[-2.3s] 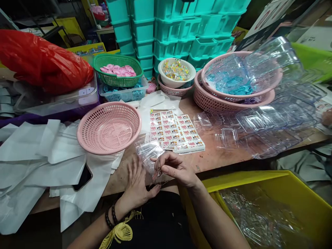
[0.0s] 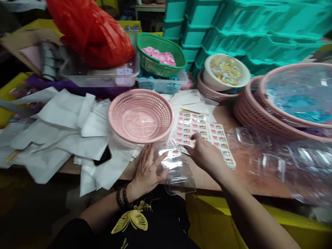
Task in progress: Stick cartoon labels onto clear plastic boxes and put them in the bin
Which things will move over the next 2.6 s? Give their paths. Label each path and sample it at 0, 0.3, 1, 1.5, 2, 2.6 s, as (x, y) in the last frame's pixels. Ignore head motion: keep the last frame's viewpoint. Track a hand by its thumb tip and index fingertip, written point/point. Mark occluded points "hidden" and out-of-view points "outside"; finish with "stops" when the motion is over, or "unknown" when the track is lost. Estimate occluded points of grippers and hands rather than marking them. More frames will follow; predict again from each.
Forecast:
black smartphone: (103, 156) (103, 156) (97, 149) (97, 150) (96, 150) (98, 152)
white backing paper sheet: (85, 146) (85, 146) (42, 158) (45, 156) (38, 157) (32, 157)
left hand: (166, 170)/(167, 154) (94, 164)/(100, 163) (74, 146)/(81, 138) (77, 146)/(84, 139) (64, 143)/(77, 134) (55, 147)/(72, 138)
right hand: (182, 148)/(187, 144) (119, 171)/(119, 169) (98, 163)/(108, 144) (97, 165)/(108, 140) (100, 163)/(109, 144) (104, 172)/(110, 147)

